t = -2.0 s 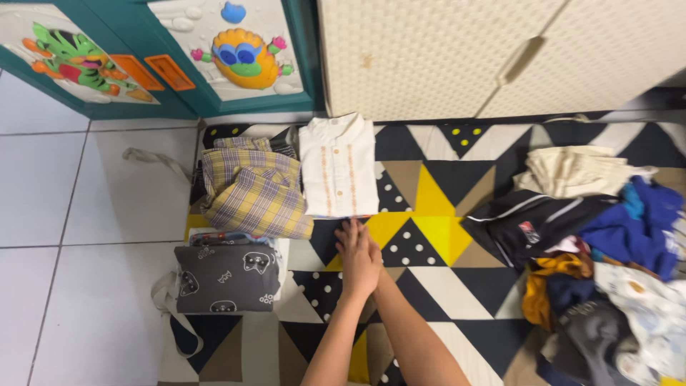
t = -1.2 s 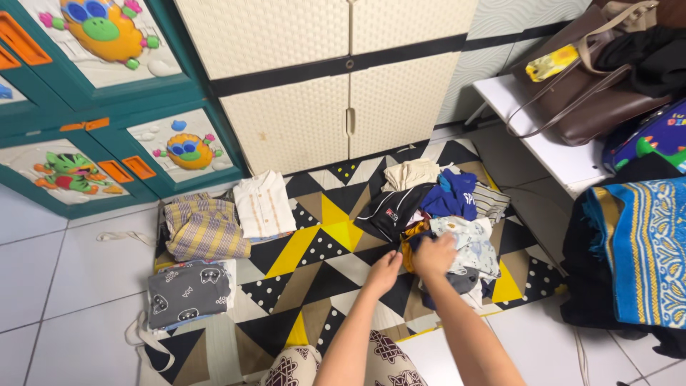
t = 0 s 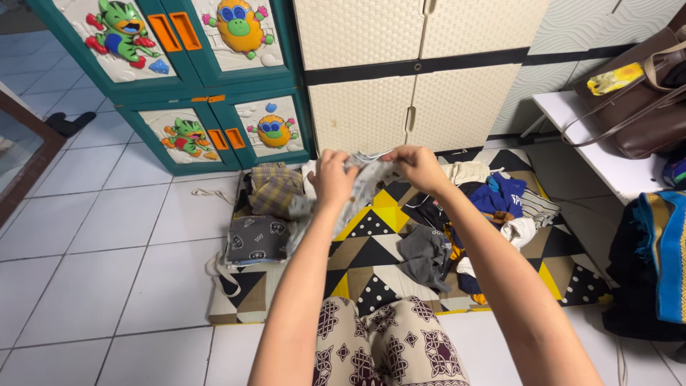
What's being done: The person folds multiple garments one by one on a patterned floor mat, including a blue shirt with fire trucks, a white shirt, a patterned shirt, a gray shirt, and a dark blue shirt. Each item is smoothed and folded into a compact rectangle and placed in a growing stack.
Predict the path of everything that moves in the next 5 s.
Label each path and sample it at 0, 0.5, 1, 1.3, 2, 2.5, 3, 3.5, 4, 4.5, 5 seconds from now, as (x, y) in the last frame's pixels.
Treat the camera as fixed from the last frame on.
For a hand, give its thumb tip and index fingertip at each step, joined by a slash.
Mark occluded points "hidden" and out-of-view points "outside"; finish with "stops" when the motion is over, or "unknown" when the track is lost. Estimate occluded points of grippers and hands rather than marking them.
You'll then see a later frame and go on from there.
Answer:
light blue patterned shirt with blue collar: (348, 193) (363, 209) (351, 208) (362, 218) (355, 238) (406, 228) (401, 217) (381, 224) (367, 217) (371, 227) (361, 201)
gray T-shirt with raccoon print: (426, 255) (426, 255) (426, 255) (426, 255) (418, 254) (429, 264) (478, 216) (481, 221) stops
left hand: (358, 170)/(349, 161) (343, 164)/(337, 155) (342, 181)/(344, 165) (364, 180)/(349, 159) (353, 210)/(351, 208) (405, 218)/(399, 206) (400, 197)/(405, 184) (372, 203)/(366, 189) (317, 217)/(319, 201) (294, 215)/(296, 203) (294, 169)/(295, 153)
right hand: (398, 164)/(384, 160) (391, 181)/(397, 161) (401, 182)/(397, 162) (361, 180)/(361, 170) (406, 249)/(404, 240) (425, 233)/(425, 235) (424, 212)/(425, 183) (394, 190)/(388, 179) (416, 184)/(414, 175) (442, 193)/(440, 181) (429, 166)/(427, 163)

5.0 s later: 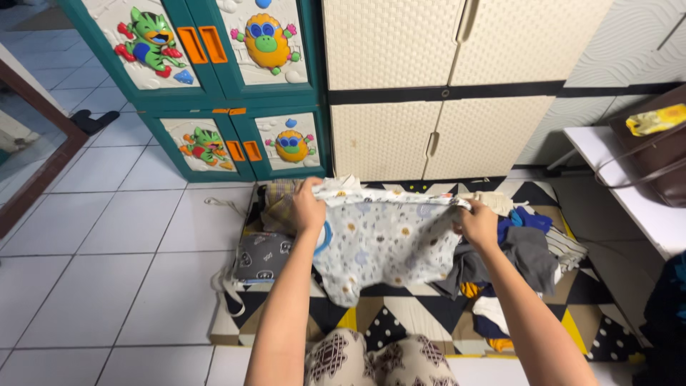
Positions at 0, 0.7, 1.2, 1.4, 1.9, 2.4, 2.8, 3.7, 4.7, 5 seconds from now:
light blue patterned shirt with blue collar: (384, 238) (370, 275) (374, 266) (375, 267) (375, 271) (374, 268) (371, 266) (379, 268) (371, 261) (371, 261)
left hand: (316, 198)/(318, 182) (316, 328)/(324, 316) (323, 281)/(313, 272) (315, 288)/(306, 282) (312, 307)/(308, 301) (351, 304)/(346, 291) (348, 296)/(344, 279) (310, 278)/(327, 287) (357, 293)/(350, 272) (359, 276)/(353, 261)
right hand: (460, 206)/(458, 202) (438, 321)/(423, 307) (429, 279)/(433, 282) (426, 294)/(445, 278) (434, 304)/(434, 297) (390, 299)/(386, 282) (401, 291)/(403, 272) (347, 281)/(343, 274) (378, 289)/(382, 267) (385, 270)/(397, 250)

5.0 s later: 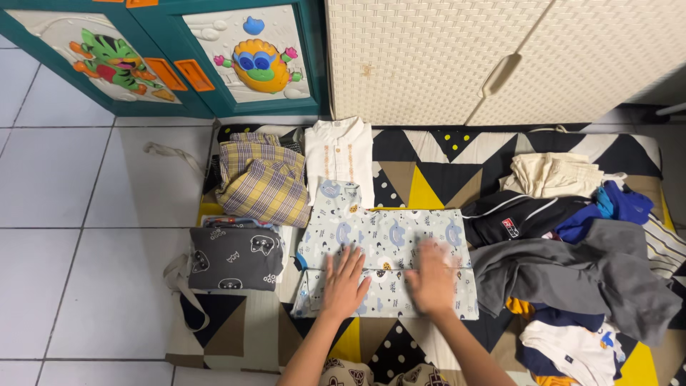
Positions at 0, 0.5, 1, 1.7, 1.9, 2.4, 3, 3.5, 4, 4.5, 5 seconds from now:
light blue patterned shirt with blue collar: (386, 261) (392, 257) (388, 279) (390, 284) (395, 288) (395, 288) (391, 289) (391, 289) (391, 289) (393, 289) (353, 289)
left hand: (371, 277)/(362, 252) (340, 227)/(341, 208) (324, 253)/(326, 231) (313, 311)/(322, 304) (314, 301)/(317, 291) (323, 269)/(313, 267) (354, 292)/(359, 272) (351, 288)/(360, 271) (383, 289)/(381, 262) (387, 294)/(404, 274) (375, 265)/(390, 267)
right hand: (407, 270)/(425, 241) (441, 226)/(439, 201) (457, 264)/(451, 252) (403, 304)/(393, 277) (361, 310)/(355, 292) (358, 271)/(365, 272) (401, 285)/(415, 252) (462, 301)/(455, 280) (387, 290)/(395, 261) (462, 284)/(480, 282) (389, 288)/(399, 274)

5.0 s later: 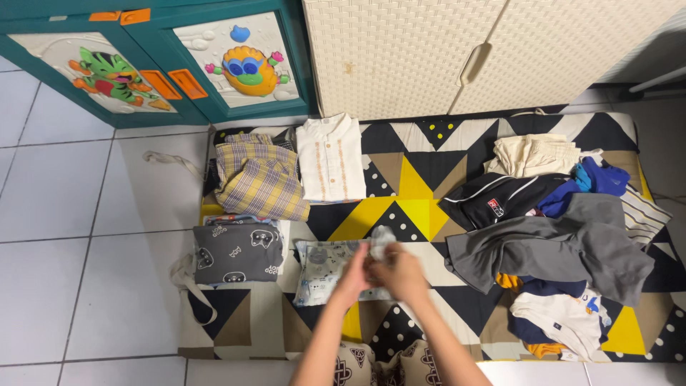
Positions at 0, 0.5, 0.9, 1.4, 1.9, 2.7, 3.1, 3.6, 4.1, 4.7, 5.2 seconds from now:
light blue patterned shirt with blue collar: (343, 270) (332, 269) (332, 270) (338, 270) (377, 229) (370, 244) (348, 185) (332, 157) stops
gray T-shirt with raccoon print: (552, 247) (552, 247) (552, 247) (552, 247) (552, 247) (552, 247) (552, 247) (552, 247) (552, 247) (498, 278) (378, 314)
left hand: (363, 245)/(378, 248) (309, 262)/(302, 252) (356, 275)/(351, 251) (339, 255)/(331, 264) (353, 231)/(364, 229) (358, 255)/(340, 245) (333, 197)/(321, 183) (367, 228)/(366, 206) (520, 276)/(510, 255) (512, 254)/(536, 210) (462, 249)/(447, 219)
right hand: (377, 265)/(386, 252) (352, 280)/(348, 271) (348, 276)/(353, 246) (357, 254)/(369, 250) (372, 281)/(359, 266) (393, 252)/(411, 238) (378, 197)/(379, 183) (368, 223)/(366, 207) (601, 262)/(643, 276) (511, 234)/(516, 223) (418, 279)/(427, 253)

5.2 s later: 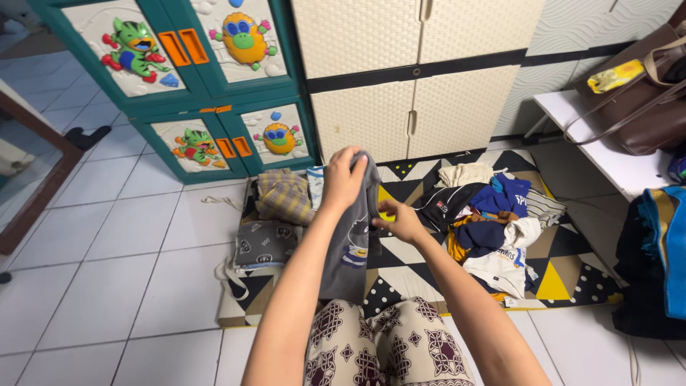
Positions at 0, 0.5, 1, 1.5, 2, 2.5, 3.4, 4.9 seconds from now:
gray T-shirt with raccoon print: (352, 236) (353, 225) (359, 243) (376, 226) (364, 221) (375, 230) (448, 182) (377, 240)
left hand: (364, 156)/(360, 150) (349, 158)/(347, 154) (326, 182)/(316, 175) (313, 190)/(315, 182) (305, 183)/(307, 181) (309, 194)/(311, 190) (387, 136)/(393, 136) (327, 246)/(328, 237)
right hand: (375, 222)/(380, 209) (378, 235)/(381, 207) (410, 194)/(414, 198) (432, 187)/(426, 176) (426, 184)/(431, 180) (431, 192)/(432, 186) (477, 165)/(478, 159) (437, 246)/(434, 242)

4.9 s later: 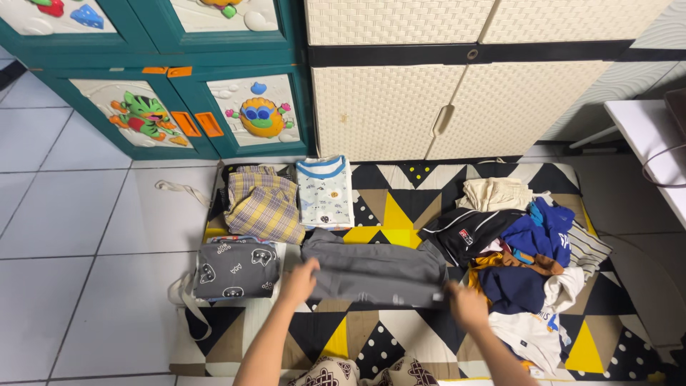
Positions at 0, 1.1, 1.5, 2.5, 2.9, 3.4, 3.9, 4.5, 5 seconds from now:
left hand: (313, 278)/(316, 267) (294, 329)/(305, 320) (306, 293)/(305, 287) (319, 315)/(310, 291) (332, 315)/(320, 287) (306, 292)/(310, 292) (312, 302)/(306, 302) (314, 278)/(291, 262) (311, 249)/(299, 244)
right hand: (452, 295)/(448, 287) (450, 329)/(443, 318) (443, 295)/(445, 293) (422, 303)/(431, 285) (388, 316)/(386, 291) (342, 286)/(351, 270) (346, 312)/(338, 306) (404, 283)/(416, 260) (405, 251)/(409, 228)

